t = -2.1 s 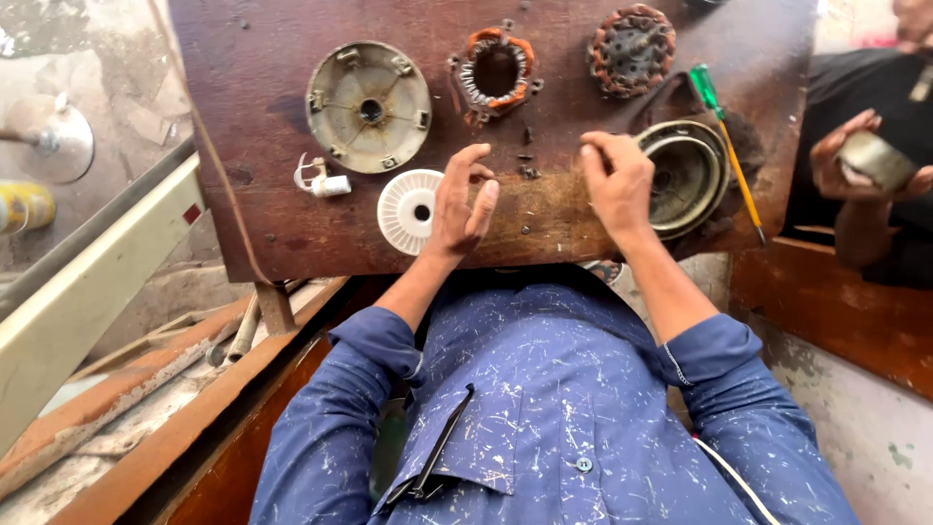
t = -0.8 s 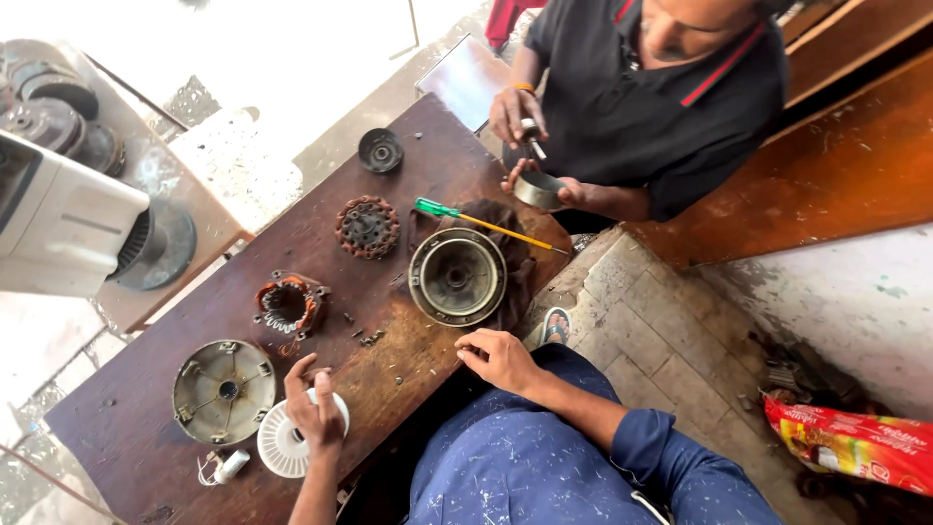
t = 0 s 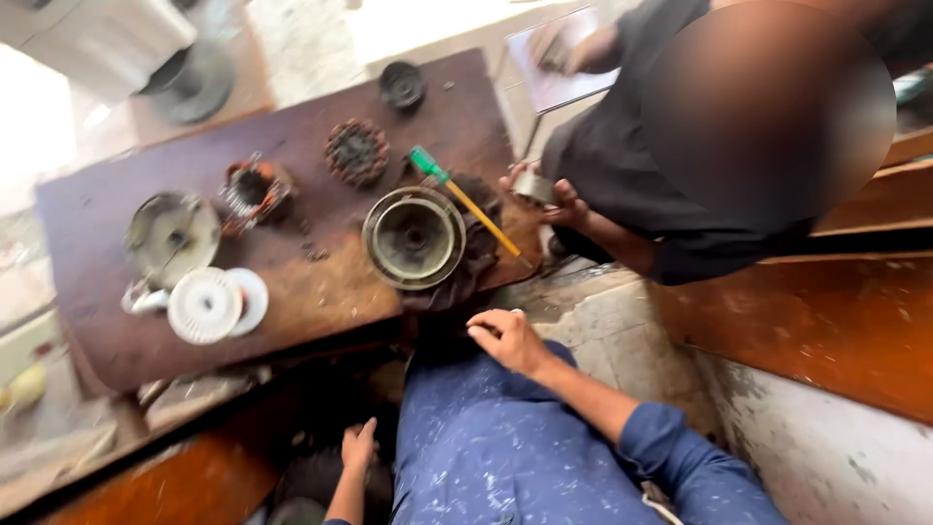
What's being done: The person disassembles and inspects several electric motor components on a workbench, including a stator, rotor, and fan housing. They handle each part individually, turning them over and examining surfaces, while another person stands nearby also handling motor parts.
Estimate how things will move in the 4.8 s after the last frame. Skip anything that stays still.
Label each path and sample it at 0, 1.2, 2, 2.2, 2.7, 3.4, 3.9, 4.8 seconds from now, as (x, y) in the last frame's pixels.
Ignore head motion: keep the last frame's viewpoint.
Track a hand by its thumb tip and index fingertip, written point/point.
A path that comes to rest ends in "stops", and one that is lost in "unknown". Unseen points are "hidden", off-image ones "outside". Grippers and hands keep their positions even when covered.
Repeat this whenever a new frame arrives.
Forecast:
left hand: (378, 411)/(369, 414) (339, 443)/(341, 447) (267, 399)/(268, 404) (280, 390)/(285, 391) (329, 422)/(332, 423) stops
right hand: (473, 329)/(472, 322) (431, 334)/(430, 326) (359, 360)/(364, 346) (382, 352)/(383, 305) (406, 343)/(392, 306) stops

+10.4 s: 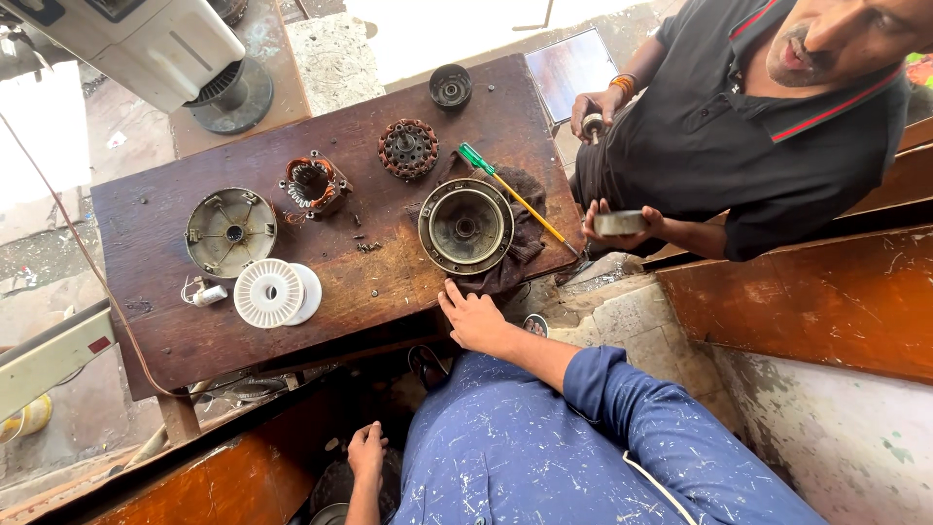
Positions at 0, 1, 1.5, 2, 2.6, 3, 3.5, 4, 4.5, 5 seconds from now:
left hand: (376, 418)/(376, 421) (377, 421)/(377, 424) (379, 421)/(376, 424) (378, 420)/(378, 423) (377, 419)/(375, 423) (378, 417)/(376, 421) (382, 405)/(381, 409) (384, 397)/(381, 404) stops

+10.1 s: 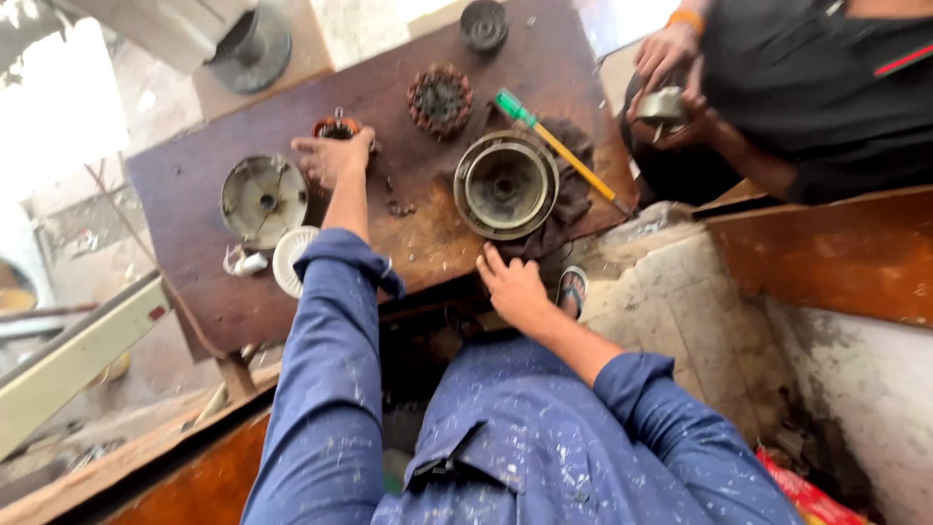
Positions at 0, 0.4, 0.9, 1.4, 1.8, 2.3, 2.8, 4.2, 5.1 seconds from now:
square stator with orange copper windings: (340, 141) (363, 143) (401, 182) (483, 207) (484, 194) (514, 210) (496, 213) (489, 232) (487, 239)
left hand: (371, 133)/(291, 146) (345, 160)/(351, 133) (386, 207)/(389, 154) (471, 227)/(472, 174) (471, 221)/(456, 168) (506, 229)/(447, 163) (491, 238)/(428, 181) (488, 250)/(436, 198) (489, 256)/(439, 205)
right hand: (501, 293)/(483, 258) (500, 294)/(485, 257) (482, 288)/(480, 261) (586, 214)/(574, 226) (575, 256)/(580, 228) (551, 237)/(508, 184) (526, 236)/(492, 194) (513, 252)/(487, 209) (512, 255)/(488, 214)

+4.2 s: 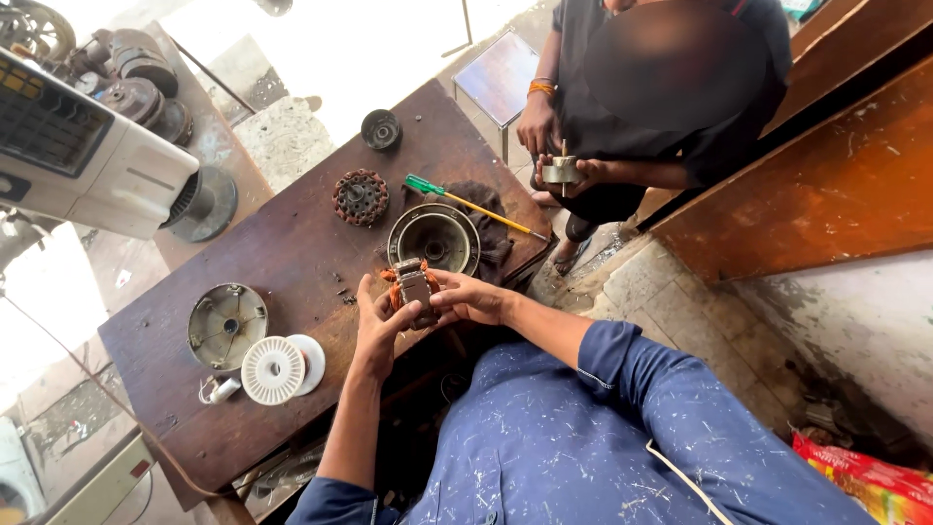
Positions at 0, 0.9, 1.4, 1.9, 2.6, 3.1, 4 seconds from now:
square stator with orange copper windings: (413, 292) (414, 298) (406, 297) (391, 297) (393, 292) (391, 296) (390, 303)
left hand: (413, 307)/(365, 279) (417, 312)/(371, 284) (399, 311)/(384, 275) (386, 305)/(383, 271) (380, 302)/(384, 269) (380, 305)/(382, 271) (378, 311)/(378, 277)
right hand: (432, 301)/(408, 274) (435, 305)/(413, 278) (438, 303)/(427, 271) (468, 248)/(471, 278) (458, 262)/(464, 273) (450, 276)/(454, 277) (446, 280)/(447, 285)

